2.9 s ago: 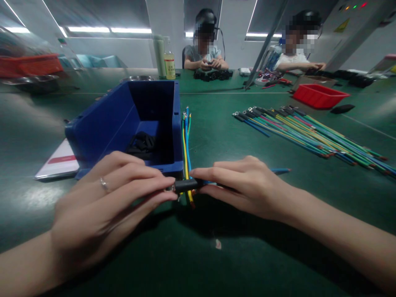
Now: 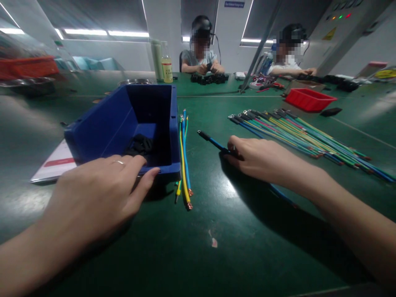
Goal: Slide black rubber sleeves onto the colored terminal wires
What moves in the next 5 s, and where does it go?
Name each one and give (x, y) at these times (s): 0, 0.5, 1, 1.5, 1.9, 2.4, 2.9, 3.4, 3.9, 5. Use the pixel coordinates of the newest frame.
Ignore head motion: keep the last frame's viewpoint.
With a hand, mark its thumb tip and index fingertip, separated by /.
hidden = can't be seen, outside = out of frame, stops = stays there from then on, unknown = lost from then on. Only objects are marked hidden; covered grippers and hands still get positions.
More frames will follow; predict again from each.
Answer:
blue terminal wire: (238, 157) (237, 153) (249, 144) (253, 137) (255, 137) (260, 135) stops
black rubber sleeve: (205, 135) (203, 130) (218, 124) (222, 121) (223, 121) (229, 118) stops
blue terminal wire: (185, 150) (185, 150) (185, 150) (185, 150) (185, 150) (185, 150) (185, 150) (188, 151) (207, 157) (221, 155)
left hand: (150, 172)/(140, 174) (143, 176)/(160, 160) (144, 179)/(164, 161) (143, 171)/(157, 162) (151, 170)/(157, 160) (156, 173)/(164, 166) (154, 174)/(167, 167) (151, 176)/(163, 173) (151, 175)/(162, 174) (151, 175)/(161, 177)
right hand: (231, 155)/(232, 154) (234, 150)/(235, 149) (247, 141)/(250, 142) (253, 135)/(257, 137) (254, 135)/(258, 138) (257, 134)/(263, 136) (202, 178)/(193, 175) (192, 202)/(194, 193) (204, 170)/(220, 174) (200, 158)/(214, 154)

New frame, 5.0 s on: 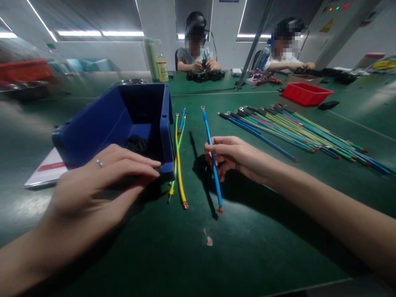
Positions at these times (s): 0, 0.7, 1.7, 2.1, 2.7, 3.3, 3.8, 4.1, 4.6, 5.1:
blue terminal wire: (212, 153) (220, 132) (221, 153) (217, 166) (217, 172) (214, 173) (217, 168) (217, 166) (217, 170) (218, 172)
black rubber sleeve: (152, 173) (152, 174) (154, 172) (156, 175) (158, 179) (160, 181) (164, 175) (167, 171) (171, 178) (172, 181)
left hand: (143, 176)/(154, 178) (142, 176)/(154, 178) (146, 176)/(149, 172) unknown
right hand: (194, 157)/(208, 153) (206, 127)/(212, 147) (198, 155)/(198, 157) (191, 169)/(190, 172) (188, 177)/(184, 177) (189, 179)/(185, 178) (196, 171)/(192, 174) (199, 167)/(195, 172) (194, 173)/(192, 176) (192, 176)/(191, 178)

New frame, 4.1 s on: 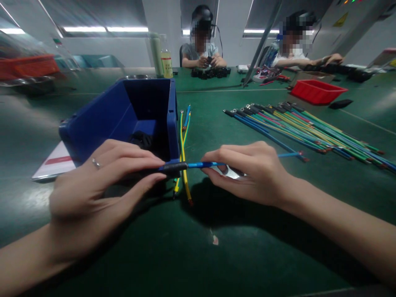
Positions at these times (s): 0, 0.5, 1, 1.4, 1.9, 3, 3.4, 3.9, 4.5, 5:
blue terminal wire: (230, 163) (231, 167) (232, 170) (230, 170) (230, 173) (227, 180) (223, 173) (226, 178) (224, 176) (222, 175)
black rubber sleeve: (173, 167) (178, 174) (178, 178) (177, 178) (176, 183) (174, 193) (180, 182) (180, 185) (186, 180) (186, 179)
left hand: (156, 171)/(161, 168) (161, 175)/(167, 172) (163, 181)/(165, 175) (162, 181)/(167, 177) (165, 188)/(170, 181) (165, 196)/(176, 185) (165, 188)/(170, 180) (167, 188)/(172, 179) (157, 185)/(169, 173) (155, 185)/(169, 173)
right hand: (206, 164)/(201, 170) (201, 170)/(199, 173) (199, 173)/(197, 175) (197, 174)/(195, 175) (195, 182)/(193, 179) (186, 190)/(189, 192) (192, 178)/(188, 180) (192, 182)/(187, 181) (194, 177)/(187, 178) (194, 177)/(188, 178)

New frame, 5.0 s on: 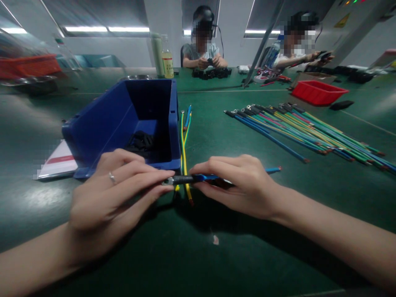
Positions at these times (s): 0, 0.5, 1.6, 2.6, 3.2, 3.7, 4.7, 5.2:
blue terminal wire: (223, 176) (214, 165) (241, 160) (243, 142) (258, 132) stops
black rubber sleeve: (186, 179) (183, 162) (211, 131) (208, 119) (229, 113) stops
thick yellow-green terminal wire: (184, 158) (184, 158) (184, 158) (184, 158) (184, 158) (184, 158) (184, 157) (192, 155)
left hand: (156, 186)/(170, 173) (148, 169)/(157, 155) (161, 166)/(152, 173) (155, 179)/(164, 172) (157, 177)/(163, 172) (154, 176)/(163, 168) (157, 177)/(163, 173) (156, 179)/(157, 175)
right hand: (195, 178)/(189, 178) (215, 169)/(222, 181) (233, 155)/(236, 159) (238, 137)/(249, 144) (252, 129)/(264, 137) (251, 127)/(257, 131) (191, 199)/(183, 194) (197, 200)/(194, 194)

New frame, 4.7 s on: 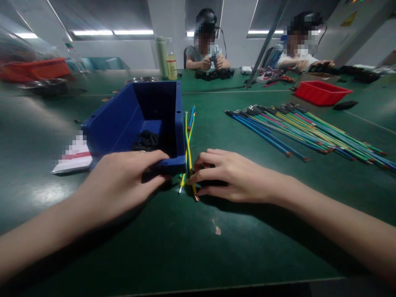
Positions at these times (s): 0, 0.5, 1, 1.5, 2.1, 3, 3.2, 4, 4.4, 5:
thick yellow-green terminal wire: (189, 154) (196, 152) (198, 152) (197, 152) (214, 152) (223, 142) (238, 115) (187, 127) (182, 148) (183, 155)
left hand: (164, 172)/(169, 169) (164, 174)/(164, 171) (172, 169)/(165, 163) (165, 162)/(171, 162) (168, 164)/(170, 167) (169, 166)/(172, 166) (168, 167)/(172, 167) (165, 166)/(170, 167) (164, 169)/(174, 166) (152, 172)/(163, 168)
right hand: (195, 193)/(188, 188) (201, 194)/(198, 189) (206, 192)/(200, 184) (207, 177)/(194, 172) (214, 160)/(219, 157) (215, 153)/(217, 138) (223, 127)/(228, 118) (218, 141)/(210, 143) (212, 154)/(201, 147) (207, 159)/(200, 157)

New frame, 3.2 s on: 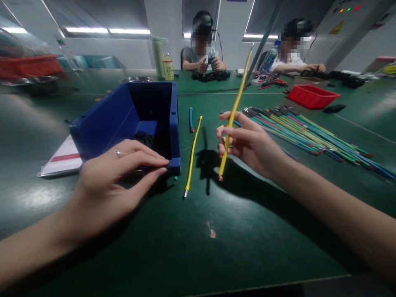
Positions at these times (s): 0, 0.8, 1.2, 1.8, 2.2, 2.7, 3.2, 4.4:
thick yellow-green terminal wire: (233, 117) (182, 129) (176, 150) (177, 158) (203, 156) (204, 158) (209, 158) (221, 155)
black rubber sleeve: (166, 167) (166, 167) (166, 167) (163, 173) hidden hidden hidden (157, 154)
left hand: (162, 169)/(166, 169) (159, 168)/(164, 169) (158, 171)/(168, 169) (145, 175)/(156, 170) (152, 164)/(159, 165) (155, 170)/(162, 173) (151, 167)/(161, 166) (143, 160)/(144, 148)
right hand: (218, 129)/(223, 120) (213, 143)/(205, 145) (207, 156)/(196, 149) (202, 161)/(195, 159) (207, 157)/(193, 152) (203, 161)/(198, 155) (205, 161)/(198, 157) (206, 156)/(218, 167)

